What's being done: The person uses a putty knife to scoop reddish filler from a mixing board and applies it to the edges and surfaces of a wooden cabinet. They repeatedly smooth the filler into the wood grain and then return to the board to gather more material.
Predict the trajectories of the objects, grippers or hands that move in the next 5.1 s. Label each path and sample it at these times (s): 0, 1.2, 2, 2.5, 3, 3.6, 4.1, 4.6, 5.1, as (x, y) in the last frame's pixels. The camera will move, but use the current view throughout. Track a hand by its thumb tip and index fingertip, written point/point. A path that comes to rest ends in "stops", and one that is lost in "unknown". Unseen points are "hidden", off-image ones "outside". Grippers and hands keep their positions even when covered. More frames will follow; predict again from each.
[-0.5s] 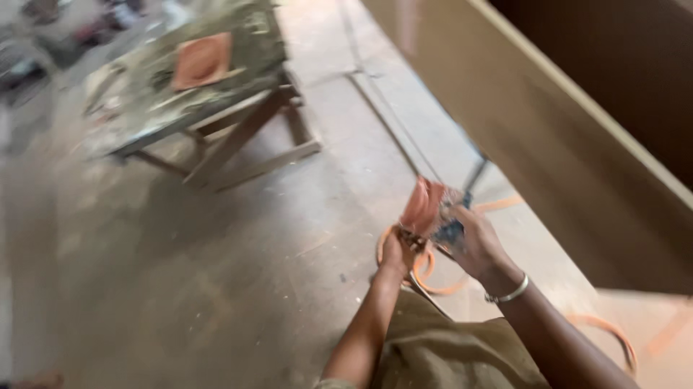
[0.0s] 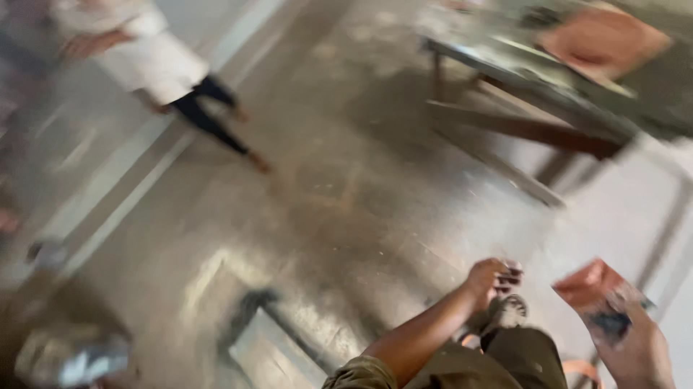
putty knife with dark handle: (598, 299) (664, 14) (572, 34) (602, 33) (582, 28) (607, 53) (636, 42) (661, 36) (679, 25)
left hand: (506, 265)/(516, 264) (577, 78)/(582, 80) (593, 86)/(584, 92) (590, 88)/(584, 93) (591, 78)/(584, 85) (609, 80)/(603, 86) (616, 87)/(610, 91) (605, 99)/(601, 100) (561, 120)/(562, 114)
right hand: (592, 322)/(607, 300) (659, 27)/(658, 40) (572, 52)/(558, 59) (622, 49)/(618, 55) (591, 34)/(584, 40) (601, 56)/(596, 56) (645, 62)/(630, 62) (649, 38)/(643, 40) (600, 74)/(591, 81)

